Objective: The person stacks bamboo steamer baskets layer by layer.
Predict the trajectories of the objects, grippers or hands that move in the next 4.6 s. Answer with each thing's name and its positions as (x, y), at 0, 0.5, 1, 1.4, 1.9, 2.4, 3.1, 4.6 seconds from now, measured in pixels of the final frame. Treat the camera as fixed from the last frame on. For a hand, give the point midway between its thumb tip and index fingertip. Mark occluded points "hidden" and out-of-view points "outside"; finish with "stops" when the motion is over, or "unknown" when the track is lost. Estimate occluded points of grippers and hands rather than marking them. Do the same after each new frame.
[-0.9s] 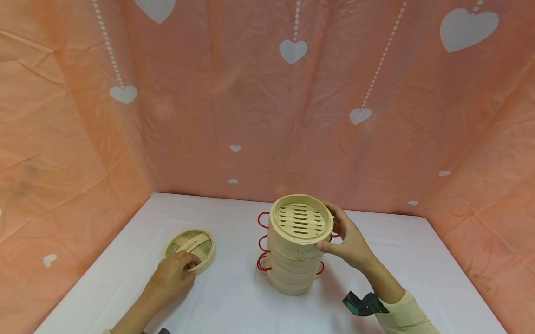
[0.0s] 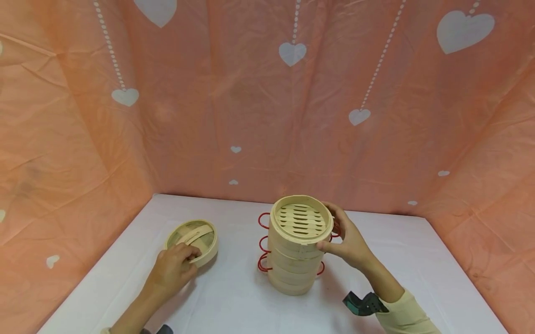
round bamboo steamer lid: (193, 241) (195, 228) (207, 208) (223, 197) (247, 184) (275, 189) (300, 200) (302, 208)
left hand: (194, 262) (193, 248) (203, 231) (216, 219) (240, 209) (265, 213) (287, 225) (289, 231)

